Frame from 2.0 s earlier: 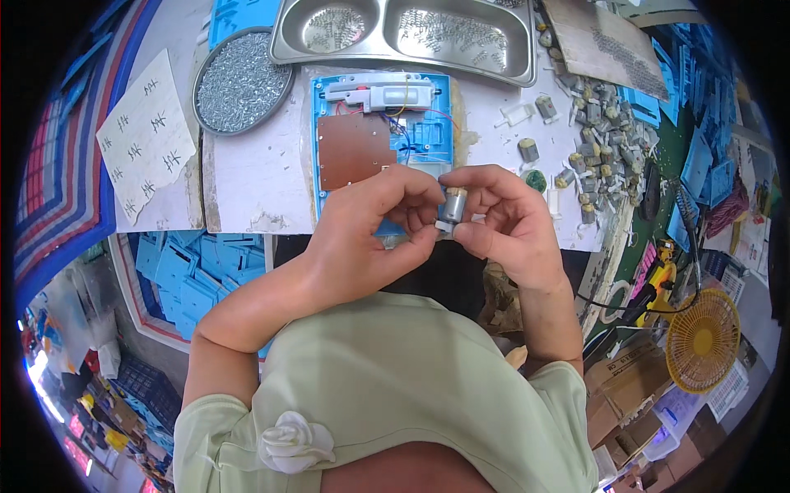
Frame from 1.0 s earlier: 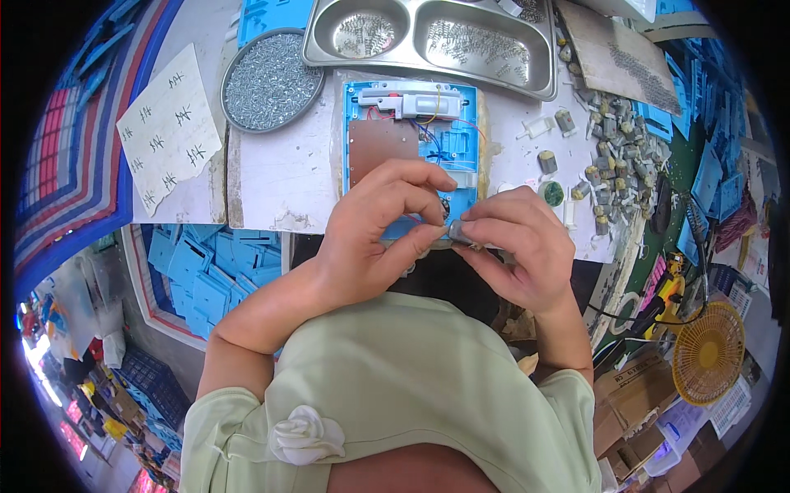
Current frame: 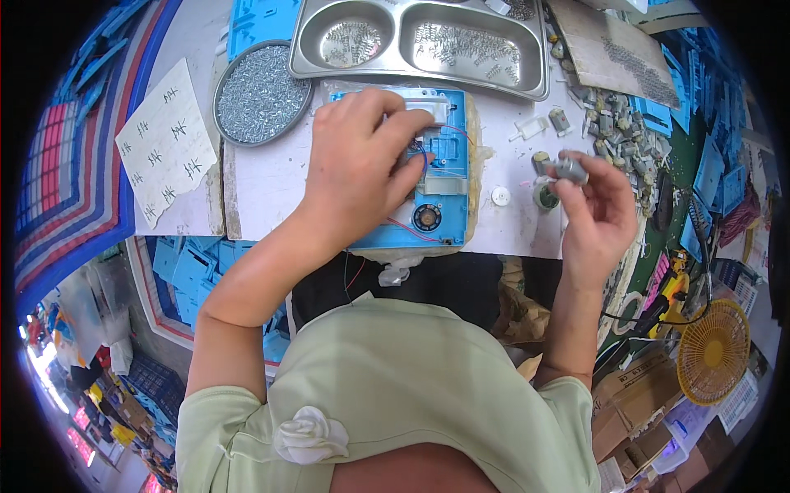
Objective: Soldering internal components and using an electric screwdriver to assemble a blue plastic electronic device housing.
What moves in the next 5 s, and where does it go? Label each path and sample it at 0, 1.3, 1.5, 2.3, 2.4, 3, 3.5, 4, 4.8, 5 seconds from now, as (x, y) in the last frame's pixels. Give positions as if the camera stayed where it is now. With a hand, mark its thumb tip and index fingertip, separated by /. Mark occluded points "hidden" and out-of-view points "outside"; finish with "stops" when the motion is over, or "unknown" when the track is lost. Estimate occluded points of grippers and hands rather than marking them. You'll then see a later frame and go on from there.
small silver motor: (569, 171) (454, 148) (452, 148) hidden hidden hidden (448, 149) stops
black soldering iron: (701, 239) (701, 239) (701, 239) (701, 239) (701, 239) (701, 239) (701, 239) (701, 239) (701, 239) (704, 264)
bunch of thin colored wires: (426, 145) (382, 145) (370, 145) (382, 142) (401, 138) (421, 137) (422, 134) (416, 159) hidden hidden
left hand: (415, 158)/(428, 119) (394, 210)/(411, 190) (377, 199)/(393, 182) (344, 180)/(343, 147) (332, 167)/(329, 133) (408, 148)/(406, 134) (401, 144)/(401, 132) (405, 138)/(413, 126) (430, 162)/(434, 149) (430, 162)/(434, 152)
right hand: (557, 185)/(578, 156) (455, 161)/(458, 139) (465, 158)/(468, 137) (418, 153)/(414, 139) (437, 149)/(440, 138) (434, 148)/(442, 147) (454, 145)/(452, 137) (428, 193)/(426, 178) (693, 260)/(686, 252) (705, 268)/(698, 263)

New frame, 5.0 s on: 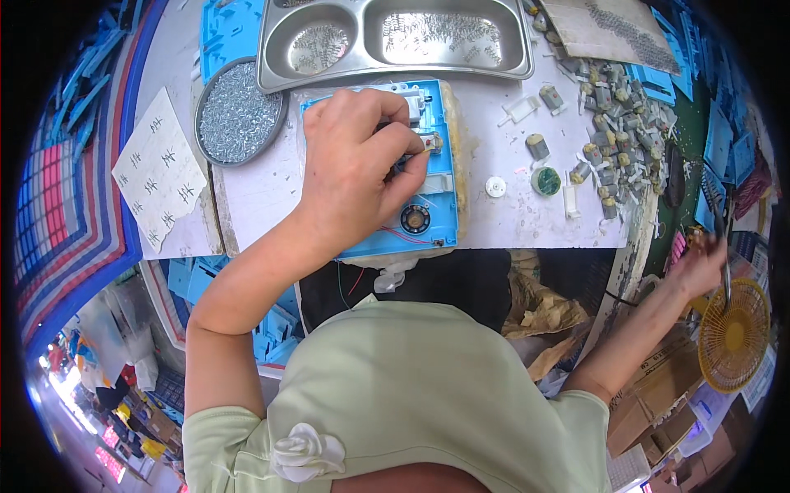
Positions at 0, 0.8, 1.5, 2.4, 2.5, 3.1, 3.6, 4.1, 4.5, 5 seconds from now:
black soldering iron: (722, 246) (527, 238) (523, 237) (533, 226) (531, 225) (525, 223) (517, 224) (526, 222) (519, 222) (516, 223)
left hand: (411, 160)/(411, 150) (408, 163)/(409, 151) (410, 160)/(408, 155) (402, 148)/(420, 134) stops
right hand: (722, 243)/(715, 238) (499, 235)/(523, 213) (498, 237)/(516, 216) (507, 225)/(531, 204) (506, 224)/(530, 202) (498, 217)/(517, 194) (493, 220)/(509, 198) (499, 219)/(522, 196) (493, 218)/(514, 197) (492, 220)/(513, 197)

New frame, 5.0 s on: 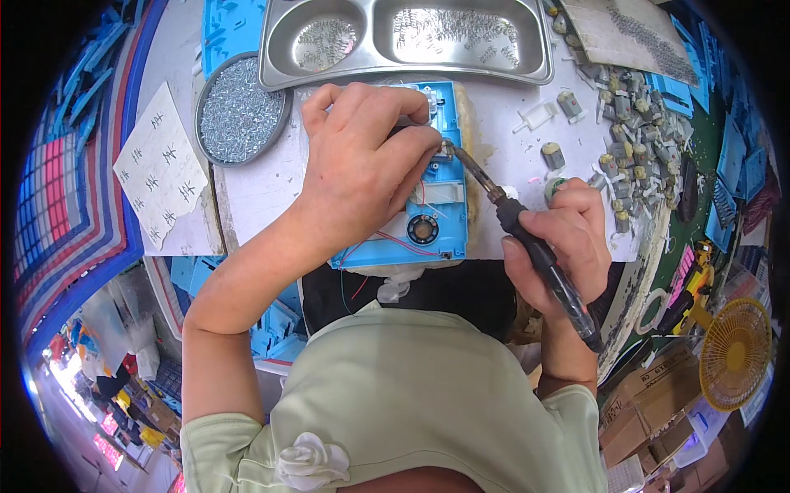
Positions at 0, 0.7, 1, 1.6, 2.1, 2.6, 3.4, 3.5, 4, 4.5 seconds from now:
black soldering iron: (527, 235) (539, 235) (543, 233) (573, 226) (574, 220) (452, 116) (447, 113) (447, 112) (526, 129) (509, 221)
bunch of thin colored wires: hidden hidden hidden (411, 142) (381, 145) (391, 135) (390, 134) (391, 134) (400, 140) (392, 136)
left hand: (418, 150)/(435, 139) (418, 150)/(435, 139) (418, 151)/(436, 138) (385, 188)/(417, 163) (366, 171)/(366, 151) (377, 141)/(382, 131) (389, 152)/(391, 144) (384, 154)/(388, 144) (389, 152)/(384, 146) (377, 142)/(371, 142)
right hand: (504, 234)/(528, 213) (515, 235)/(541, 214) (516, 233)/(544, 213) (550, 222)/(582, 200) (550, 215)/(584, 192) (409, 134)/(411, 61) (399, 140)/(407, 58) (403, 136)/(407, 61) (467, 149)/(504, 81) (488, 227)/(503, 206)

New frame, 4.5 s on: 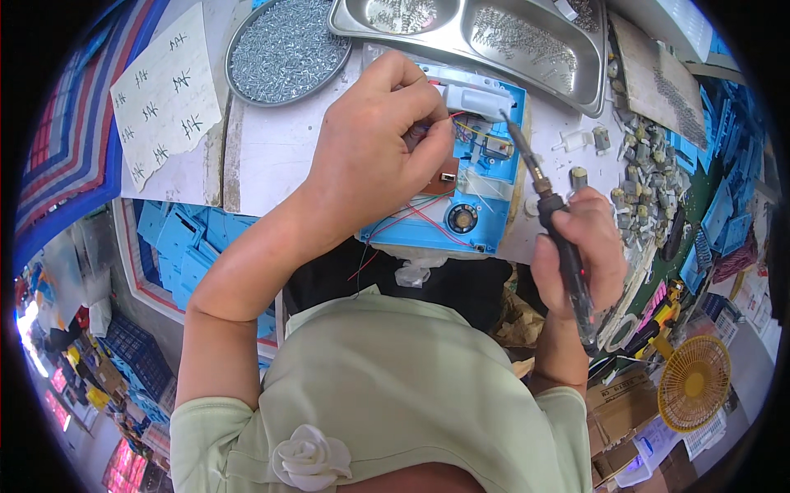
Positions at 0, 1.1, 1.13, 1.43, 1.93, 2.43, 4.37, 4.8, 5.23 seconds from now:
black soldering iron: (558, 228) (527, 224) (527, 224) (526, 224) (537, 224) (542, 219) (558, 237) (599, 249) (553, 193)
bunch of thin colored wires: (458, 121) (458, 119) (458, 118) (458, 119) (458, 118) (458, 118) (459, 119) (438, 114) (438, 114)
left hand: (441, 122)/(435, 120) (442, 124)/(438, 120) (442, 124)/(438, 121) (443, 122)/(437, 121) (441, 123)/(437, 122) (444, 122)/(436, 119) (444, 125)/(432, 122) (452, 187)/(460, 163) (468, 181)/(469, 167)
right hand: (533, 229)/(560, 214) (505, 220)/(517, 205) (505, 220)/(516, 205) (506, 220)/(511, 206) (512, 223)/(527, 209) (518, 218)/(533, 202) (535, 236)/(555, 220) (576, 250)/(603, 233) (508, 204)/(549, 162)

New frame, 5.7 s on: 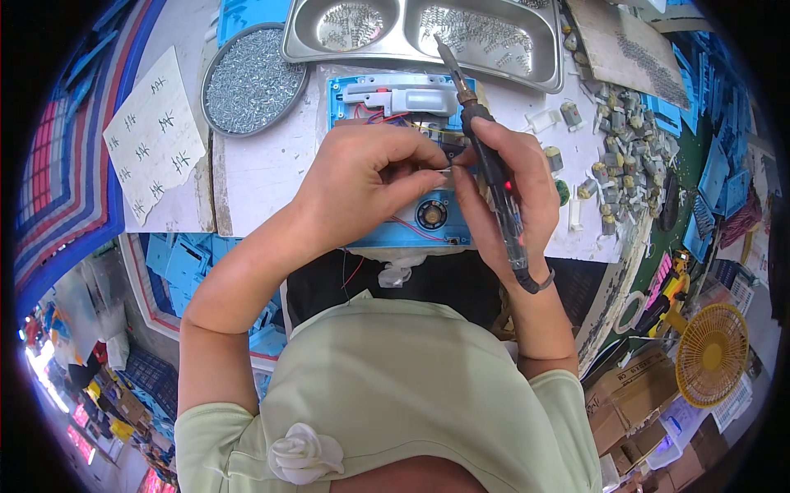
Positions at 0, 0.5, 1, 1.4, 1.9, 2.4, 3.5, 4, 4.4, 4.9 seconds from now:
black soldering iron: (489, 158) (559, 265) (520, 270) (517, 267) (537, 275) (545, 266) (529, 272) (522, 267) (520, 265) (604, 276)
left hand: (430, 180)/(431, 167) (421, 198)/(431, 187) (418, 201)/(432, 191) stops
right hand: (464, 167)/(476, 120) (547, 277)/(561, 249) (510, 270)/(513, 252) (505, 271)/(512, 248) (526, 274)/(534, 255) (536, 271)/(548, 250) (516, 274)/(522, 255) (508, 275)/(518, 250) (509, 265)/(514, 243) (601, 285)/(617, 251)

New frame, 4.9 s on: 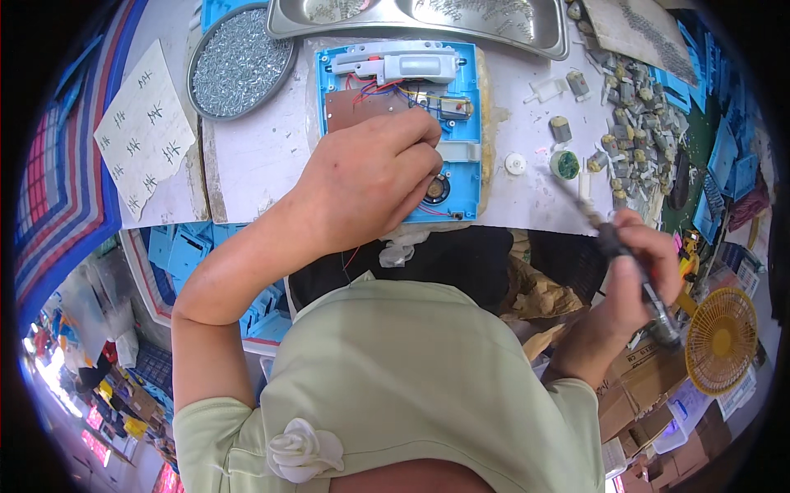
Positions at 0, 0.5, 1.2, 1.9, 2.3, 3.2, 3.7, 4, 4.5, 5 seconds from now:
black soldering iron: (620, 253) (713, 311) (723, 232) (723, 232) (723, 232) (723, 232) (723, 232) hidden hidden hidden
blue plastic cover panel: hidden hidden hidden hidden hidden hidden hidden hidden (745, 162) (669, 47)
left hand: (416, 177)/(428, 167) (410, 174)/(420, 163) (375, 166)/(386, 154) (401, 140)/(421, 119) (423, 135)/(447, 113) (417, 140)/(440, 115) (404, 137)/(426, 111) (397, 125)/(418, 104) (425, 110)/(442, 93) (455, 153)/(485, 100)
right hand: (615, 262)/(631, 226) (723, 294)/(723, 295) (438, 195)/(460, 190) (482, 133)/(500, 130) (478, 112)/(495, 123) (460, 114)/(476, 121) (555, 32)/(555, 38) (705, 138)/(707, 138) unknown

